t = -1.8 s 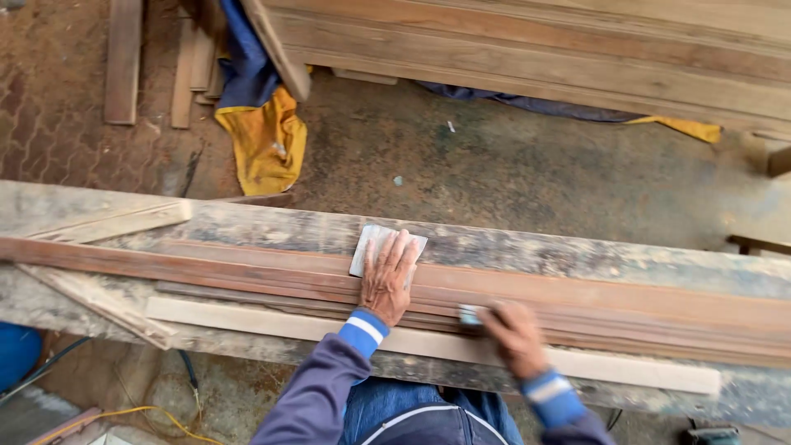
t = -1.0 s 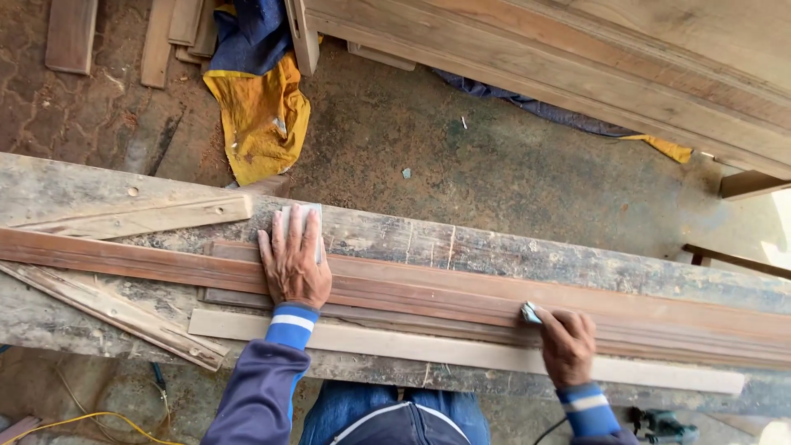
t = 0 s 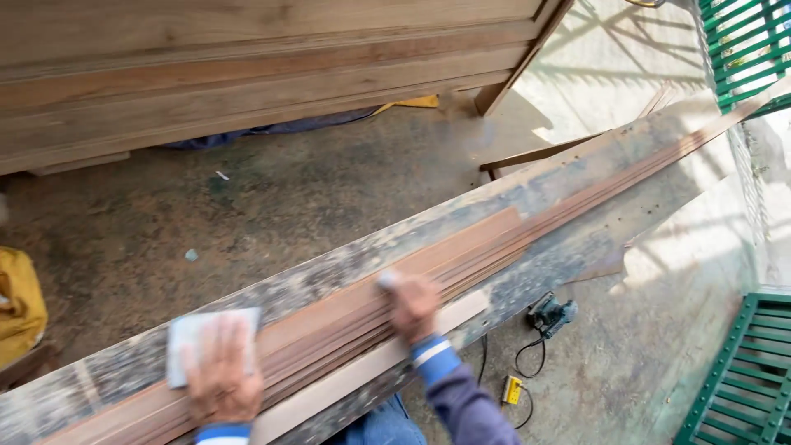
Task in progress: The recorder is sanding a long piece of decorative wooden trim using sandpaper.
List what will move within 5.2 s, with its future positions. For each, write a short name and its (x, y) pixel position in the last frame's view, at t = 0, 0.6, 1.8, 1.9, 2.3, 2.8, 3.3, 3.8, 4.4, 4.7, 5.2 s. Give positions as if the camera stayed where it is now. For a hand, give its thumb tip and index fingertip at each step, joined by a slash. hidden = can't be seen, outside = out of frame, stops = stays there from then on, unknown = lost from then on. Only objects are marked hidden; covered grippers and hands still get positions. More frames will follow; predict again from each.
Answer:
flat gray sandpaper sheet: (210, 342) (162, 353) (416, 292) (408, 300) (422, 289) (431, 271) (423, 279) (361, 314) (316, 341) (142, 426) outside
small folded blue sandpaper: (387, 281) (551, 223) (546, 214) (548, 212) (546, 214) (543, 213) (515, 230) (497, 241) (498, 237) (498, 240) (365, 329)
left hand: (245, 352)/(239, 322) (201, 364)/(191, 338) (445, 328)/(451, 290) (435, 335)/(442, 297) (452, 326)/(457, 290) (469, 309)/(467, 266) (458, 312)/(451, 272) (412, 343)/(405, 304) (367, 345)/(342, 317) (198, 398)/(169, 381) (125, 425)/(72, 419)
right hand: (395, 287)/(393, 282) (507, 248)/(501, 248) (550, 220)/(551, 214) (550, 221)/(551, 215) (550, 222)/(550, 215) (546, 222)/(546, 215) (520, 235)/(518, 231) (500, 248)/(499, 241) (501, 246)/(500, 243) (500, 247)/(497, 246) (390, 329)/(365, 319)

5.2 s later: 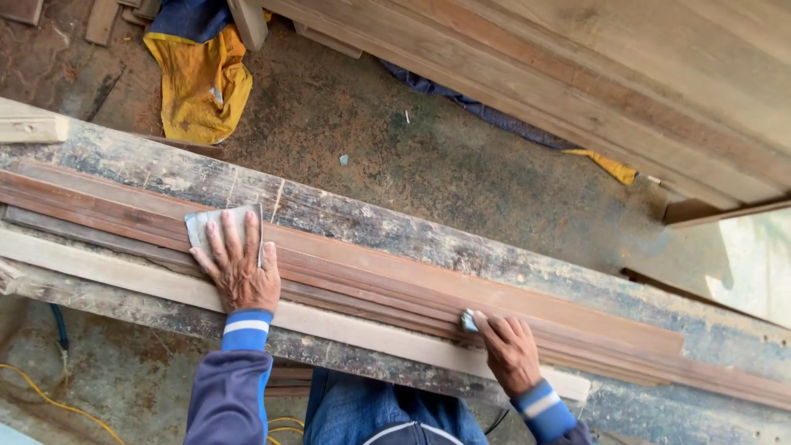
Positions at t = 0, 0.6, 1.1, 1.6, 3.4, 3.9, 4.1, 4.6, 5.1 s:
long reddish wooden trim: (358, 284) (358, 284) (358, 284) (358, 284) (439, 285) (478, 311) (509, 309) (411, 294) (378, 315)
flat gray sandpaper sheet: (225, 234) (229, 233) (226, 229) (225, 227) (295, 239) (279, 231) (272, 227) (248, 215) (318, 242)
small folded blue sandpaper: (470, 320) (440, 309) (476, 319) (483, 321) (589, 436) (610, 383) (607, 368) (624, 362) (436, 316)
left hand: (271, 242)/(250, 211) (278, 247)/(258, 214) (278, 249)/(258, 215) (277, 249)/(258, 213) (284, 241)/(303, 228) unknown
right hand: (489, 338)/(477, 312) (452, 320)/(439, 298) (476, 335)/(465, 316) (503, 337)/(494, 323) outside/(599, 442) (622, 382)/(626, 375) (624, 367)/(621, 362) (622, 370)/(627, 362) (464, 337)/(454, 315)

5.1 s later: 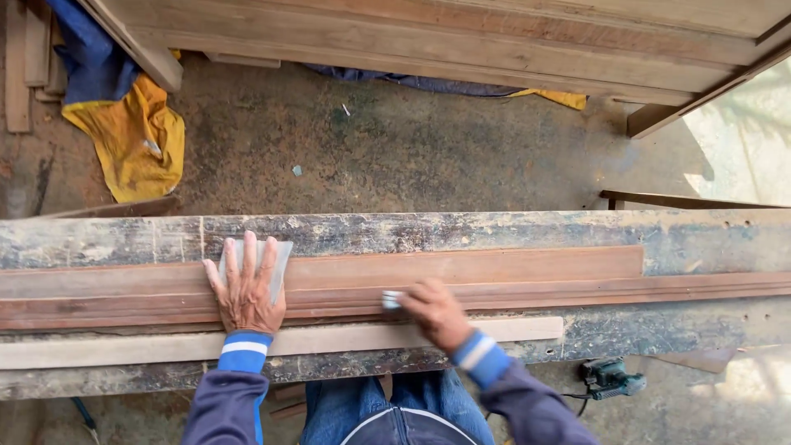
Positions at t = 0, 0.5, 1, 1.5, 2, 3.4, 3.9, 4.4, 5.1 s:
flat gray sandpaper sheet: (255, 266) (259, 267) (261, 267) (260, 263) (260, 266) (415, 255) (400, 251) (377, 253) (378, 253)
small folded blue sandpaper: (392, 300) (453, 303) (430, 307) (536, 286) (527, 294) (508, 278) (559, 281) (611, 285) (699, 287)
left hand: (279, 279)/(270, 239) (279, 280)/(272, 241) (279, 281)/(271, 240) (279, 280)/(273, 240) (278, 279)/(272, 241) (417, 281)/(436, 241) (407, 273)/(413, 240) (384, 271)/(392, 243) (386, 268)/(391, 242)
right hand: (426, 312)/(407, 295) (478, 313)/(463, 299) (452, 313)/(439, 302) (548, 296)/(539, 285) (534, 306)/(524, 293) (526, 286)/(523, 283) (585, 288)/(577, 284) (623, 293)/(623, 289) (693, 290)/(682, 296)

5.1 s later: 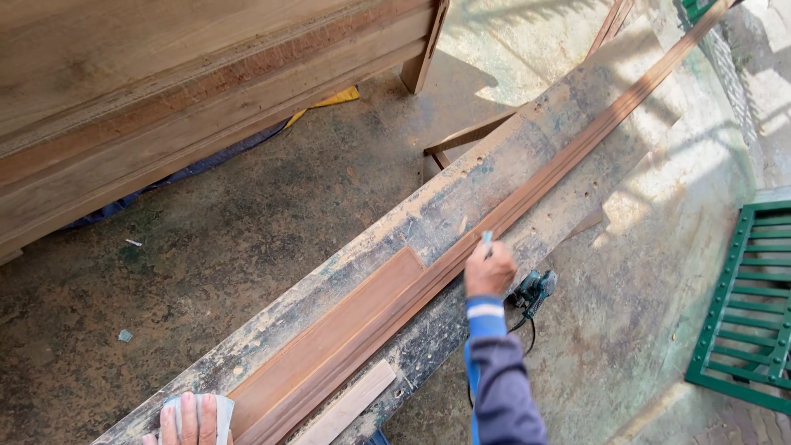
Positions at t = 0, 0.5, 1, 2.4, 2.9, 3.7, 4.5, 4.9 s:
small folded blue sandpaper: (487, 240) (442, 271) (438, 256) (499, 222) (474, 240) (467, 258) (412, 281) (440, 257)
right hand: (485, 246)/(481, 256) (453, 269)/(453, 273) (455, 250)/(456, 252) (493, 230)/(490, 238) (468, 249)/(466, 257) (467, 261)/(462, 269) (424, 282)/(419, 288) (437, 269)/(436, 275)

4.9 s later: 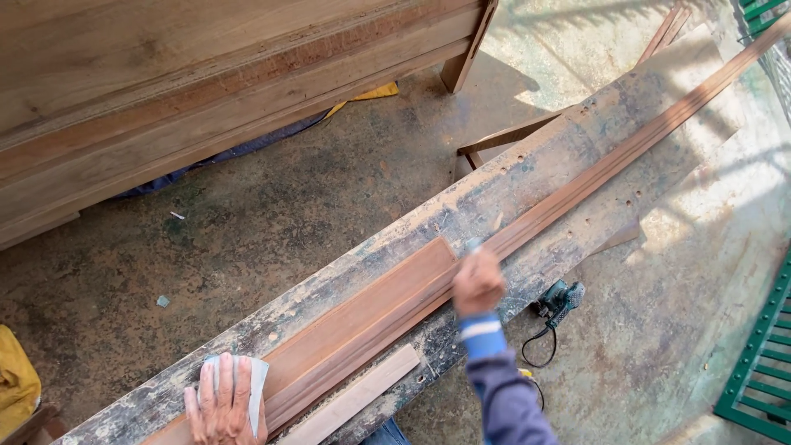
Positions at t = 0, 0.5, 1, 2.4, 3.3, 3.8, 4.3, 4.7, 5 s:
flat gray sandpaper sheet: (234, 382) (234, 382) outside outside outside outside outside outside outside
small folded blue sandpaper: (473, 246) (482, 249) (441, 279) (329, 383) (342, 358) outside outside outside outside
left hand: (256, 393)/(241, 360) (258, 397)/(241, 359) outside/(132, 427) outside outside outside outside outside outside
right hand: (469, 258)/(467, 264) (469, 261)/(467, 270) (431, 290)/(432, 287) (352, 385)/(335, 379) (347, 368)/(343, 368) outside outside outside outside

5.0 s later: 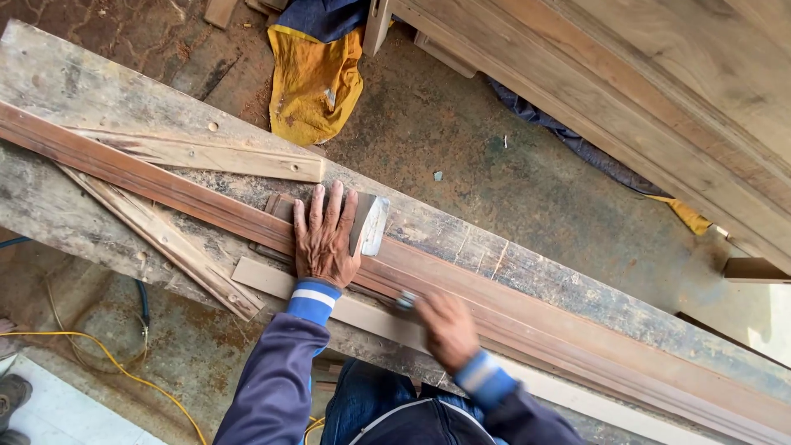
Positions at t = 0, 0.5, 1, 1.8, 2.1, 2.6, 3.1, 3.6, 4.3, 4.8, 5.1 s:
flat gray sandpaper sheet: (363, 221) (365, 227) (363, 223) (362, 224) (363, 225) (360, 223) (359, 223) (459, 254) stops
small folded blue sandpaper: (405, 299) (479, 306) (395, 286) (462, 315) (487, 311) (539, 341) (556, 354) (553, 347) (568, 359) (552, 361) (473, 329)
left hand: (362, 235)/(351, 189) (358, 235)/(350, 192) (359, 233)/(347, 192) (357, 230)/(350, 193) (358, 231)/(352, 194) (354, 230)/(351, 195) (352, 231)/(351, 195) (457, 259)/(448, 227) stops
right hand: (430, 318)/(417, 301) (496, 324)/(486, 309) (419, 315)/(404, 290) (484, 340)/(474, 315) (502, 332)/(497, 315) (542, 359)/(540, 341) (560, 366)/(551, 351) (563, 371)/(556, 351) (579, 383)/(572, 363) (562, 374)/(550, 357) (505, 355)/(493, 335)

